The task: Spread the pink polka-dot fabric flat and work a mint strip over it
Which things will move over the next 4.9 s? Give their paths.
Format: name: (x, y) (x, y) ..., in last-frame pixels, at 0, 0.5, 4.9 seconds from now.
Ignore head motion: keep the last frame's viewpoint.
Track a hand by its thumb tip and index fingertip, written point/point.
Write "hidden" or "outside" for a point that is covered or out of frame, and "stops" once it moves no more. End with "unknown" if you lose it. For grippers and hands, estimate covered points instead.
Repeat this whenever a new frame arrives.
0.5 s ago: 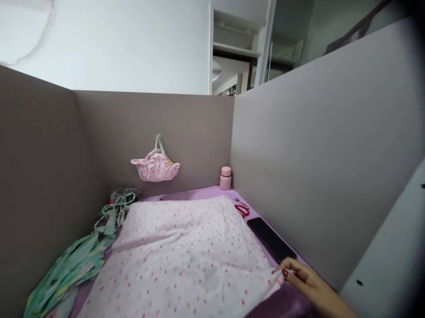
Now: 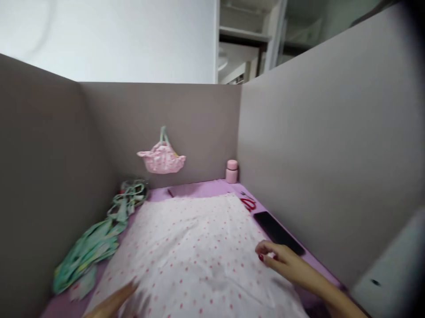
left hand: (142, 303)/(151, 267) (137, 246)/(134, 237) (96, 133)/(96, 130)
right hand: (259, 259)/(254, 255) (245, 239)/(244, 230) (280, 129)/(276, 133)

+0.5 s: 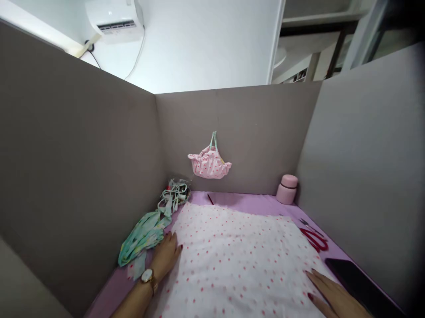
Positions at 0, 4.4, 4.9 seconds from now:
pink polka-dot fabric: hidden (249, 220) (273, 144)
left hand: (179, 245)/(176, 234) (167, 135)/(166, 132) unknown
right hand: (312, 292)/(307, 275) outside/(415, 149) unknown

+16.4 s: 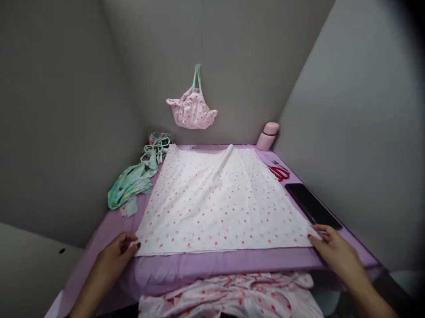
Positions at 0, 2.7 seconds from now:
pink polka-dot fabric: (219, 199) (214, 174)
left hand: (139, 242)/(135, 242) (171, 154)/(171, 163)
right hand: (312, 235)/(314, 231) (253, 153)/(257, 155)

